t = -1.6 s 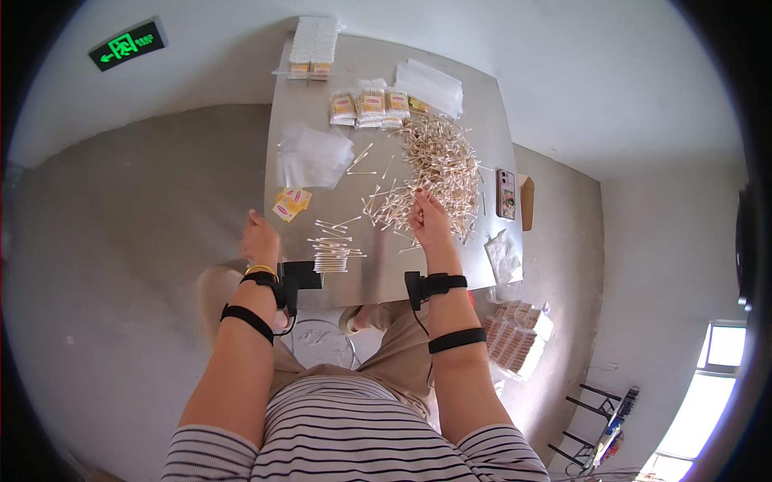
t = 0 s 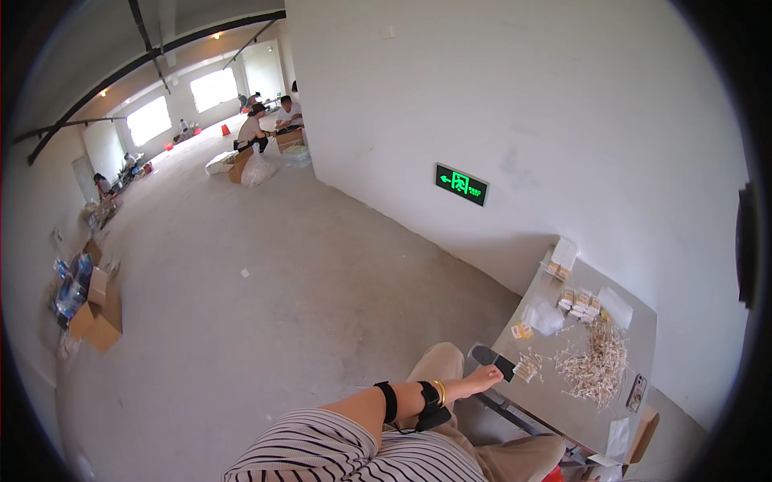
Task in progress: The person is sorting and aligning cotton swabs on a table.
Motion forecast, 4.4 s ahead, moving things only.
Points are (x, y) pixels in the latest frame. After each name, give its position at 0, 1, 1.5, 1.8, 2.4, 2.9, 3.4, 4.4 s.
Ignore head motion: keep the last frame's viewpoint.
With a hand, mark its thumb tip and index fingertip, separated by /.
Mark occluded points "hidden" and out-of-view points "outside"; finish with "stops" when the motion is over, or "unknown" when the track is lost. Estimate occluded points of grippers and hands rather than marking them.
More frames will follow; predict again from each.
left hand: (504, 379)/(501, 379) (485, 375)/(486, 377) (488, 373)/(489, 373) (522, 387)/(522, 386) (527, 407)/(539, 403) (526, 405)/(539, 399) (523, 400)/(538, 396) (535, 414)/(547, 409)
right hand: (619, 472)/(615, 466) outside outside outside outside outside outside outside

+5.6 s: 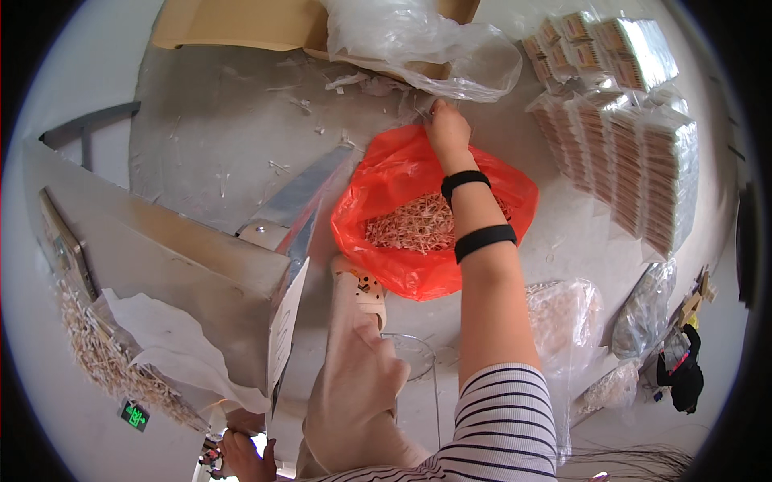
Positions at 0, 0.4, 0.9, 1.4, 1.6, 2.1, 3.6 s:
few stray cotton swabs: (429, 110) (443, 122) (466, 256) hidden hidden hidden hidden
left hand: (270, 441)/(245, 435) (270, 443)/(246, 435) (275, 425)/(256, 415) (272, 378)/(265, 374) (301, 412)/(291, 413) (264, 456)/(262, 454) unknown
right hand: (428, 119)/(434, 115) (438, 128)/(444, 124) (456, 249)/(460, 242) (492, 315)/(493, 313) (515, 345)/(506, 344) (257, 460)/(277, 451) (242, 407)/(214, 396)

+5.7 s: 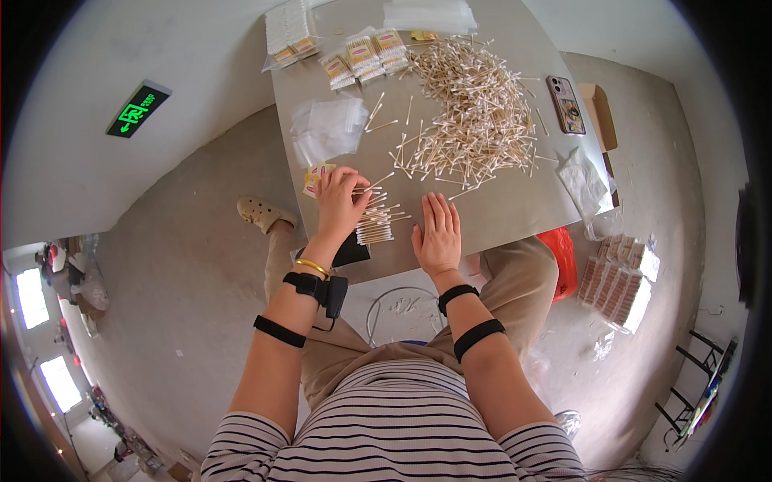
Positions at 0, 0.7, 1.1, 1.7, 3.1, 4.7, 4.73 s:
single wooden cotton swab: (379, 181) (379, 184) (371, 181) (371, 197) hidden hidden hidden
left hand: (369, 194)/(364, 192) (366, 188)/(361, 186) (355, 185)/(358, 179) (355, 211)/(359, 197) (401, 240)/(377, 201) unknown

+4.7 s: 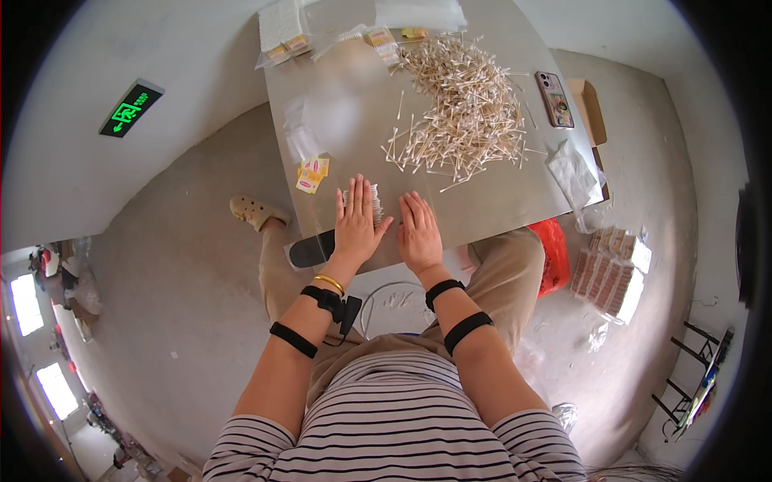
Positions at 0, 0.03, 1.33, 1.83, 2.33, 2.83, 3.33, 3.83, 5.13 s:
single wooden cotton swab: hidden hidden hidden hidden (385, 173) (394, 173) (487, 196) (559, 273) hidden
right hand: (404, 227)/(403, 198) (404, 227)/(403, 198) (381, 130)/(377, 121) (385, 155)/(385, 150) (400, 182)/(400, 180) (403, 179)/(402, 174) (483, 199)/(478, 191) (555, 275)/(556, 268) (380, 160)/(383, 159)

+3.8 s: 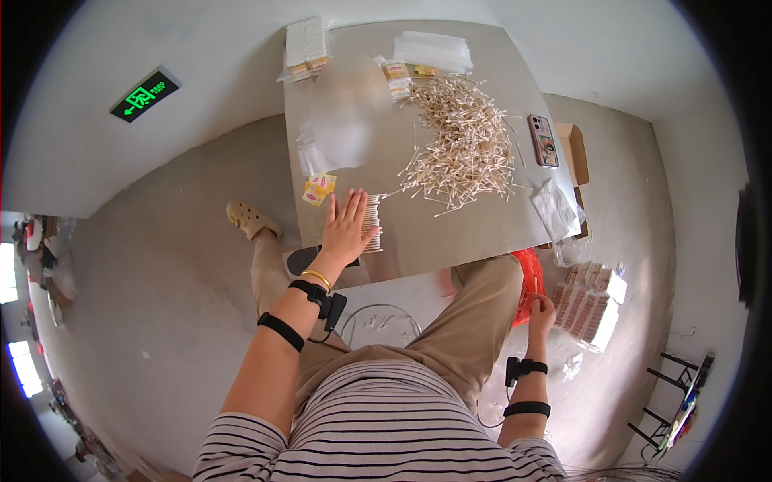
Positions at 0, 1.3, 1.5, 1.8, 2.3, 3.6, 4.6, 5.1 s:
single wooden cotton swab: hidden hidden hidden hidden hidden (364, 195) (395, 331) (415, 383)
left hand: (376, 229)/(361, 193) (367, 205)/(354, 181) (354, 190)/(349, 175) (352, 185)/(352, 182) (357, 214)/(357, 198) (352, 206)/(351, 207) (386, 332)/(389, 318) (404, 384)/(404, 372)
right hand: (530, 299)/(531, 293) (377, 183)/(380, 183) (372, 185)/(373, 182) (409, 197)/(410, 197) (404, 219)/(403, 217) (396, 231)/(392, 231) (403, 324)/(395, 322) (436, 384)/(426, 380)

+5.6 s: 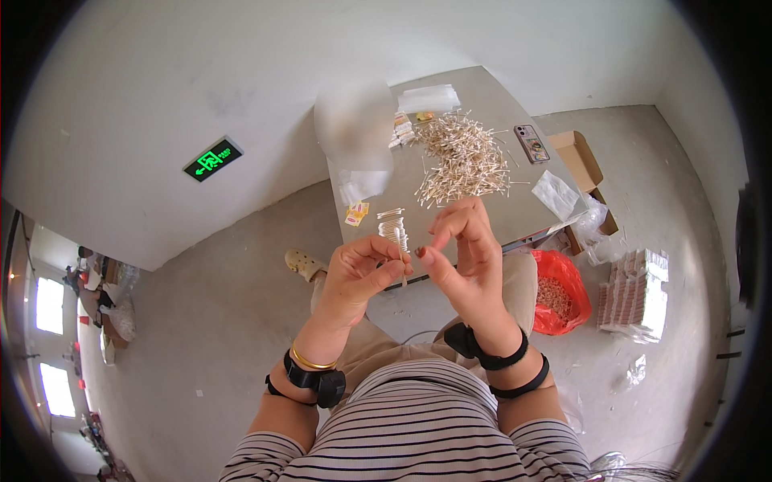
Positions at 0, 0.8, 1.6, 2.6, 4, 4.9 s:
single wooden cotton swab: (404, 263) (569, 268) hidden hidden hidden hidden
small bunch of cotton swabs: hidden hidden (424, 199) (395, 210) stops
left hand: (397, 270)/(397, 259) (398, 250)/(400, 241) (424, 199)/(418, 190) (388, 209)/(386, 208) (397, 209)/(390, 210) (390, 211)/(388, 211)
right hand: (418, 263)/(429, 245) (574, 263)/(577, 262) (432, 242)/(432, 241) (409, 210)/(407, 203) (507, 243)/(507, 239) (469, 244)/(468, 242)

